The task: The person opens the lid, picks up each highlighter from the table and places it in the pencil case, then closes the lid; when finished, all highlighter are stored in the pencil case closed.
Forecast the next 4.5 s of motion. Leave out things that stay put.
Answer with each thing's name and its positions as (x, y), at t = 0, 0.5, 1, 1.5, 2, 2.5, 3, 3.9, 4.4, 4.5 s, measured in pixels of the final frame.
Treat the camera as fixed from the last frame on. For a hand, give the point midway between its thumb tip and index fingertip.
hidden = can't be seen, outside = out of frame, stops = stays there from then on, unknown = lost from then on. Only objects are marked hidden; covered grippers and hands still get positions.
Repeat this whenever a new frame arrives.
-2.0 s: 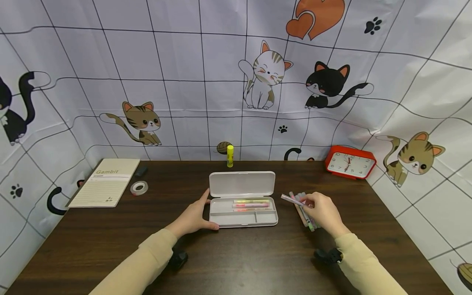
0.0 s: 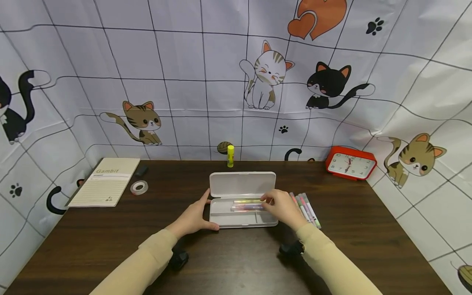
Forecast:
white and green highlighter: (312, 211) (312, 211) (312, 211) (312, 211) (311, 209) (315, 210) (318, 207) (300, 204) (286, 206) (282, 207)
right hand: (259, 203) (273, 202) (290, 204) (307, 208) (309, 210) (314, 212) (318, 211) (302, 207) (286, 208) (283, 208)

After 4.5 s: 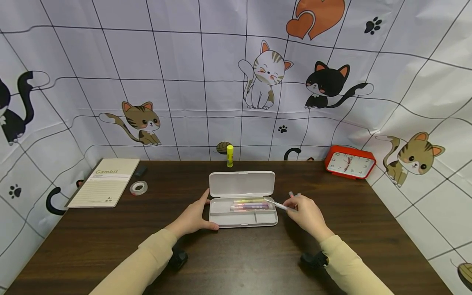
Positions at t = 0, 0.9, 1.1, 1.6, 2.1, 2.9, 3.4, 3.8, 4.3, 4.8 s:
white and green highlighter: (282, 206) (251, 211) (246, 212) (235, 215) stops
right hand: (282, 208) (251, 211) (245, 211) (235, 214) (241, 211) (267, 207) (290, 209) (304, 211) (306, 212) (311, 215)

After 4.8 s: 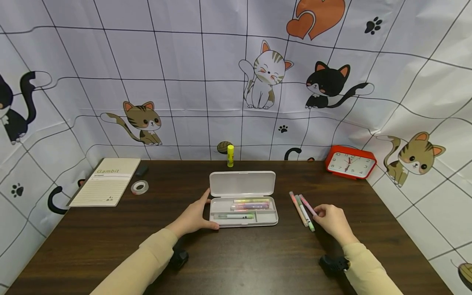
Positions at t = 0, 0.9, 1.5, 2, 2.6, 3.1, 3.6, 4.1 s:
pink highlighter: (311, 210) (308, 205) (288, 204) (270, 206) (248, 210) (236, 215) (232, 221) (234, 221)
right hand: (311, 214) (309, 209) (290, 207) (272, 209) (255, 211) (241, 215) (235, 215) (239, 211)

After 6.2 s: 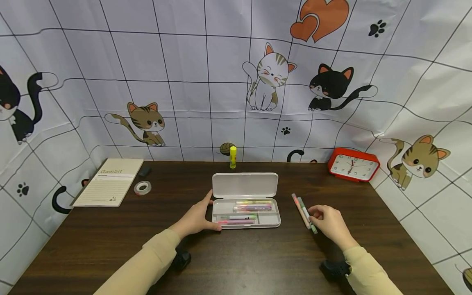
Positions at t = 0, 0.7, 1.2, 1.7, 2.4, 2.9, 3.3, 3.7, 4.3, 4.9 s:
white and green highlighter: (307, 215) (310, 215) (314, 214) (308, 207) (286, 206) (270, 208) (254, 211) (242, 212) (237, 218) (238, 219)
right hand: (306, 214) (308, 217) (313, 216) (310, 211) (288, 209) (270, 209) (255, 211) (242, 212) (238, 212) (252, 208)

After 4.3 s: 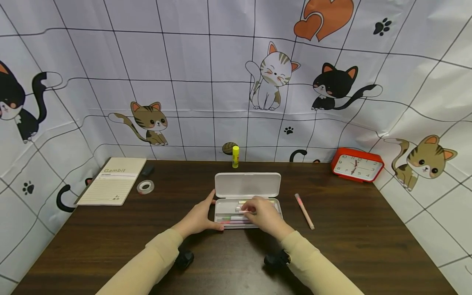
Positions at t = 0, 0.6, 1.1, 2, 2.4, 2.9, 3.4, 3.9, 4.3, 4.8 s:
orange highlighter: (305, 211) (305, 211) (305, 211) (305, 211) (305, 211) (305, 211) (305, 211) (297, 208) (282, 207) (263, 206)
right hand: (241, 212) (254, 208) (273, 206) (304, 212) (303, 217) (306, 217) (309, 218) (302, 214) (287, 212) (268, 209)

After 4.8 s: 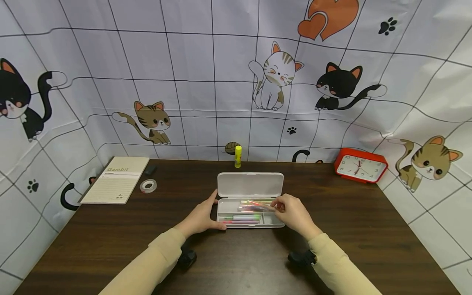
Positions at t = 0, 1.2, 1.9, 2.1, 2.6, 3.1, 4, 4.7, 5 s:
orange highlighter: (265, 206) (239, 215) stops
right hand: (270, 209) (246, 212) (258, 207) (264, 206) (278, 202) (280, 200) (277, 198) (281, 191) (281, 191)

